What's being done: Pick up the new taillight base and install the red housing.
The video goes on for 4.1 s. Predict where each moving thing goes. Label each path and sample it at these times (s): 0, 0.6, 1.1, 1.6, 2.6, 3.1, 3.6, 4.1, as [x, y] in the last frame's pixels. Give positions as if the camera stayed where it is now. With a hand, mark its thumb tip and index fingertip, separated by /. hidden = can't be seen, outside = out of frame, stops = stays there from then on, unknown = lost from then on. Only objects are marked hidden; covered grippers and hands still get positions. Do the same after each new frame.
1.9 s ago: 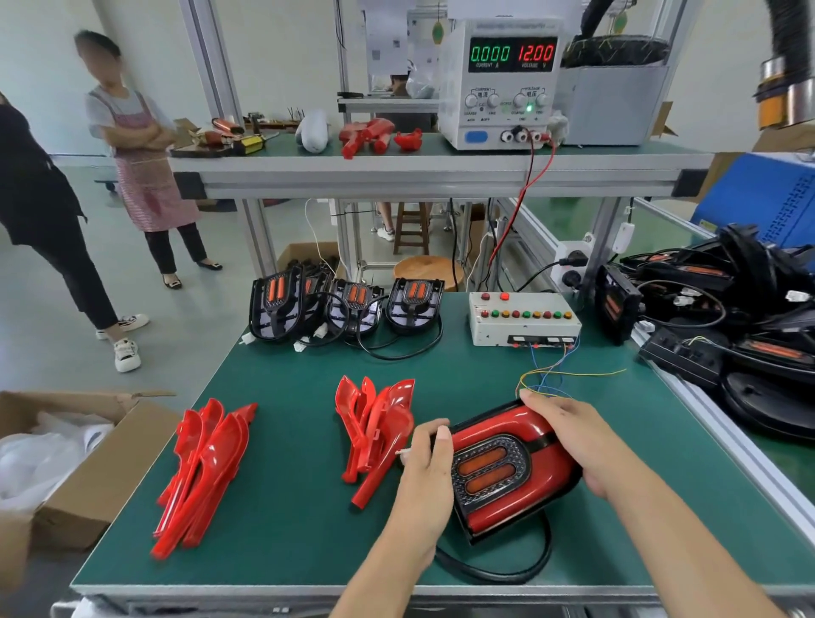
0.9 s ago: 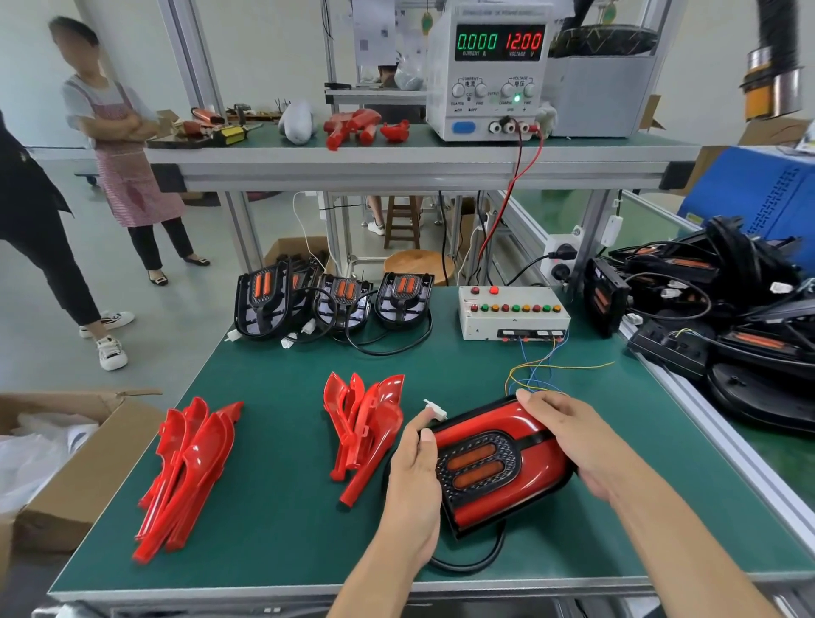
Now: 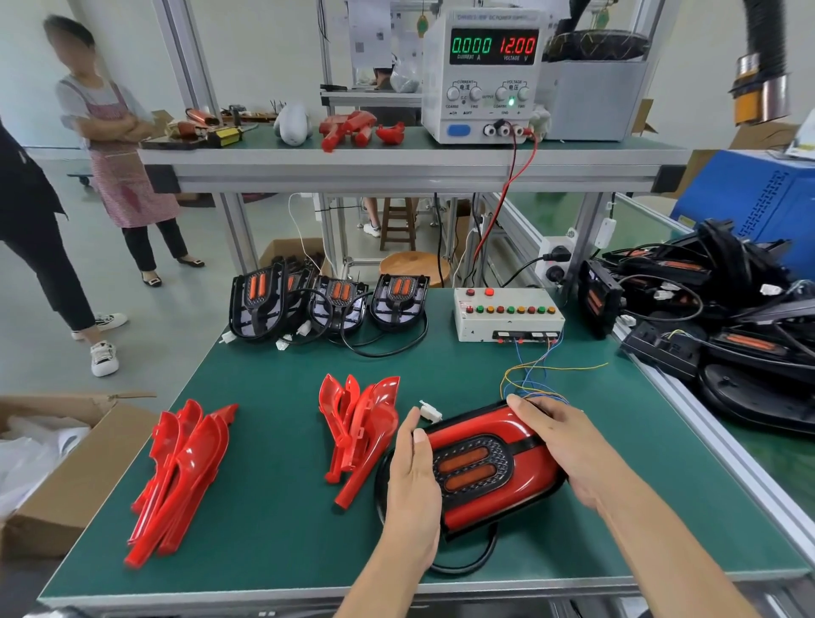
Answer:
left hand: [416, 425]/[426, 401] [426, 429]/[443, 423] [451, 425]/[452, 422] [489, 415]/[474, 430] [498, 413]/[487, 431] stops

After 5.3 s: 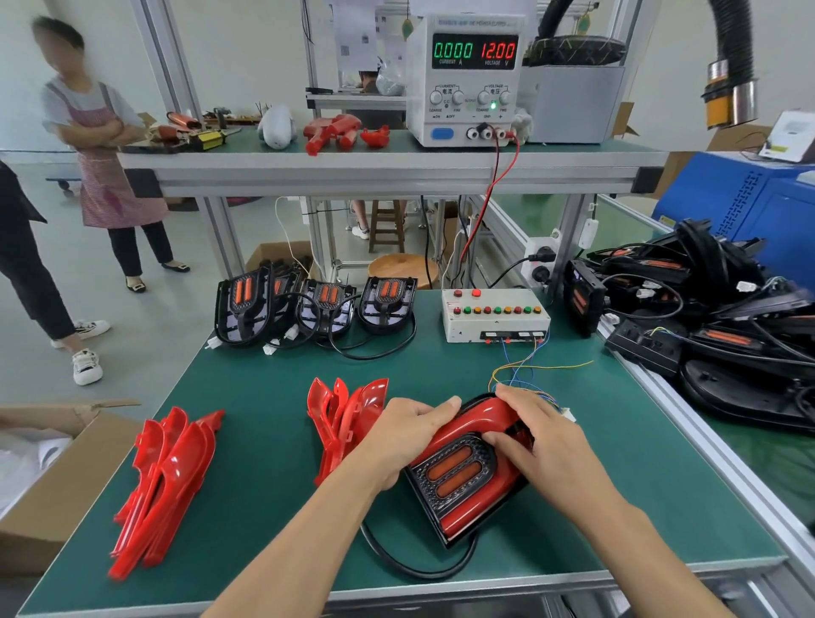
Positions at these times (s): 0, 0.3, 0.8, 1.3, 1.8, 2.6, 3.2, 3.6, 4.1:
left hand: [461, 395]/[463, 436] [466, 399]/[463, 438] [467, 398]/[444, 449] [467, 423]/[465, 432] [452, 438]/[464, 422] [406, 429]/[424, 416] [421, 426]/[432, 422] stops
right hand: [487, 437]/[494, 394] [491, 440]/[500, 401] [486, 434]/[496, 391] [488, 432]/[495, 393] [491, 435]/[498, 397] [500, 440]/[515, 407] [503, 438]/[514, 416] [501, 437]/[506, 417] [496, 440]/[502, 418]

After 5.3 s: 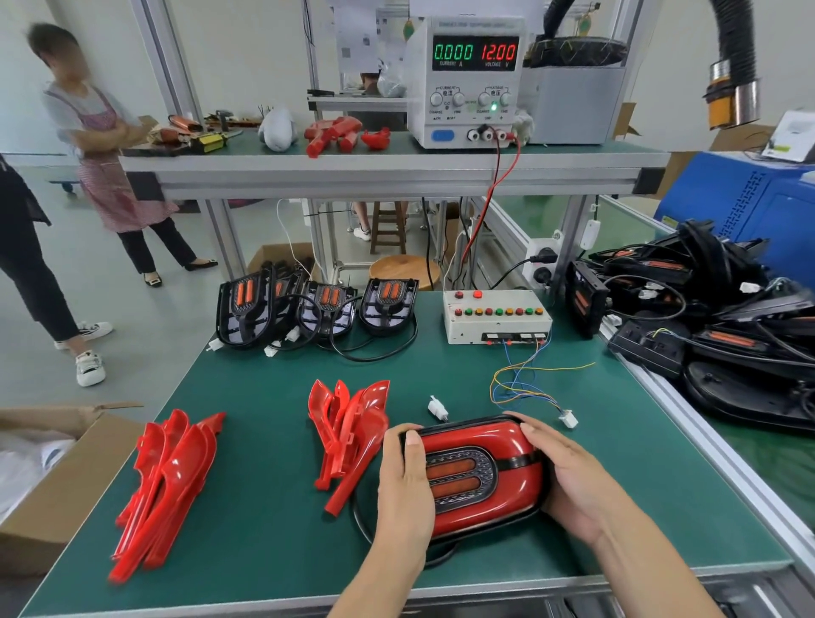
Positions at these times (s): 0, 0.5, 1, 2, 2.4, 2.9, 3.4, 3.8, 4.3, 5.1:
black taillight base with orange reflectors: [474, 475] [477, 471] [472, 470] [467, 464] [459, 469] [462, 470] [464, 463] stops
red curved housing piece: [474, 437] [474, 433] [474, 435] [447, 443] [441, 446] [444, 447] [457, 407] [454, 412] [452, 414] [461, 409]
left hand: [408, 429]/[425, 423] [415, 433]/[431, 429] [504, 401]/[477, 426] [458, 378]/[454, 422] [446, 382]/[452, 420] [441, 380]/[450, 420] [421, 366]/[460, 409] [420, 364]/[457, 408] [426, 365]/[447, 400] [468, 403]/[466, 420]
right hand: [515, 433]/[497, 417] [516, 422]/[502, 405] [502, 403]/[489, 399] [486, 399]/[497, 371] [449, 449]/[465, 407] [455, 455]/[462, 404] [481, 407]/[495, 367] [474, 414]/[485, 373] [471, 420]/[479, 381] [471, 431]/[474, 384]

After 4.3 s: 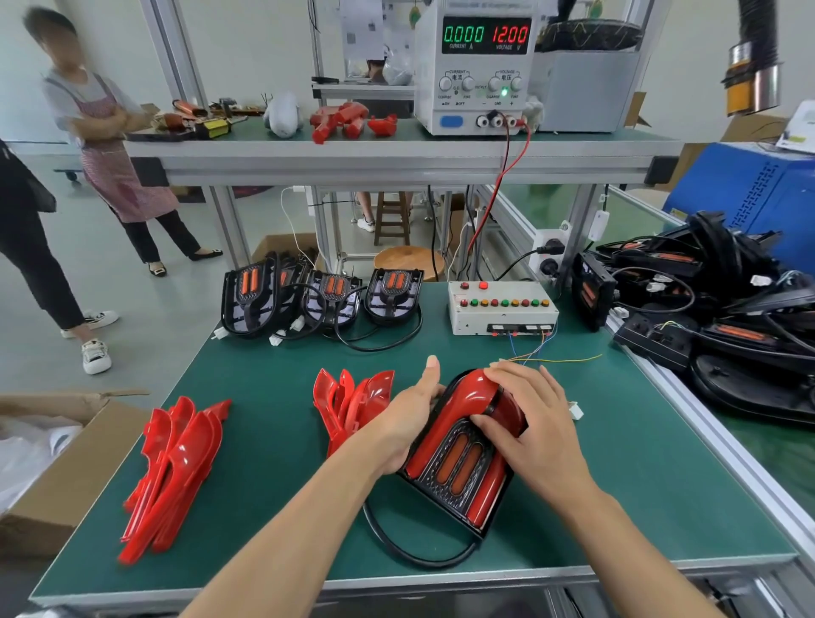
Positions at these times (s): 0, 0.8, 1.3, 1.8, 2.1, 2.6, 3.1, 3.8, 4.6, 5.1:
black taillight base with orange reflectors: [467, 452] [470, 453] [475, 456] [478, 457] [479, 458] [479, 458] [483, 455] stops
red curved housing piece: [458, 404] [467, 399] [472, 402] [473, 409] [472, 408] [471, 410] [475, 411] stops
left hand: [432, 354]/[453, 390] [474, 393]/[471, 410] [480, 407]/[478, 403] [485, 417]/[482, 399] [480, 422]/[479, 398] [475, 420]/[480, 401] [466, 419]/[463, 420] [462, 425]/[472, 413] [464, 427]/[476, 405] [469, 425]/[483, 408]
right hand: [477, 410]/[486, 371] [477, 421]/[480, 375] [484, 420]/[487, 380] [483, 386]/[485, 362] [478, 377]/[474, 381] [473, 383]/[473, 381] [481, 382]/[481, 386] [480, 374]/[481, 395] [487, 384]/[484, 401] [490, 382]/[487, 400]

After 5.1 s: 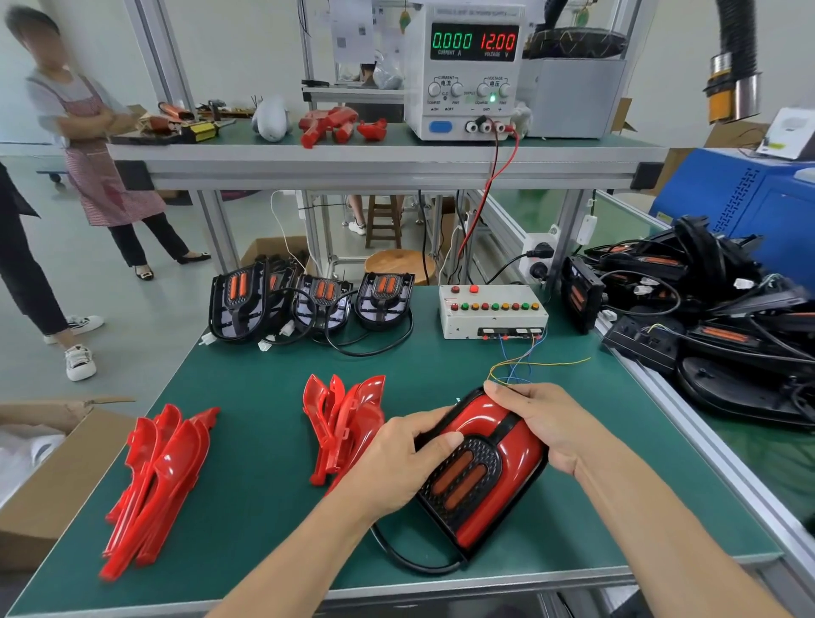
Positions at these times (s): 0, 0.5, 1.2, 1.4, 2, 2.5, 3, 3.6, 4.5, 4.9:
left hand: [460, 430]/[473, 413] [456, 434]/[461, 427] [454, 435]/[459, 404] [454, 434]/[461, 406] [451, 435]/[462, 409] [453, 432]/[465, 409] [437, 419]/[440, 430] [447, 404]/[435, 406] [454, 418]/[437, 418] [456, 417]/[436, 420]
right hand: [480, 387]/[477, 405] [483, 379]/[474, 410] [474, 391]/[472, 413] [473, 395]/[472, 410] [473, 392]/[474, 410] [478, 387]/[474, 408] [496, 389]/[492, 404] [513, 402]/[495, 409] [502, 418]/[488, 413] [493, 417]/[482, 425]

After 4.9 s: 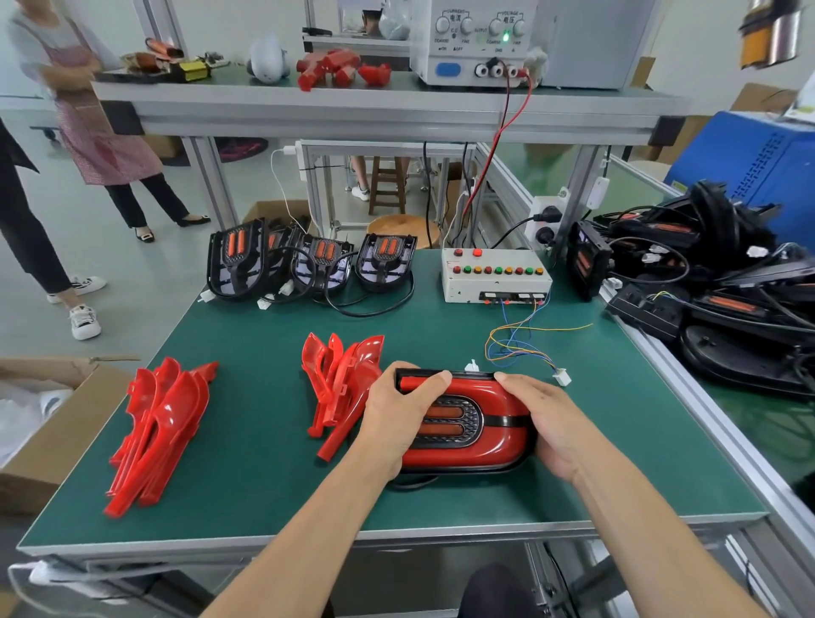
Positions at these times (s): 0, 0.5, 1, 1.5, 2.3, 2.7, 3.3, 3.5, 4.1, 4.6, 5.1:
black taillight base with orange reflectors: [461, 422] [461, 423] [461, 423] [461, 422] [461, 424] [462, 423] [464, 421] [471, 424] [474, 433] stops
left hand: [453, 375]/[434, 378] [447, 374]/[433, 380] [448, 373]/[435, 379] [491, 370]/[453, 375] [468, 360]/[449, 379] [462, 356]/[437, 378] [424, 361]/[429, 335] [460, 351]/[424, 396] [504, 378]/[487, 399] stops
right hand: [491, 376]/[479, 385] [487, 373]/[479, 389] [485, 373]/[480, 390] [489, 370]/[479, 388] [489, 372]/[483, 390] [515, 367]/[483, 376] [503, 379]/[484, 380] [508, 373]/[489, 377] [502, 370]/[485, 366] [502, 361]/[478, 373] [502, 360]/[477, 373]

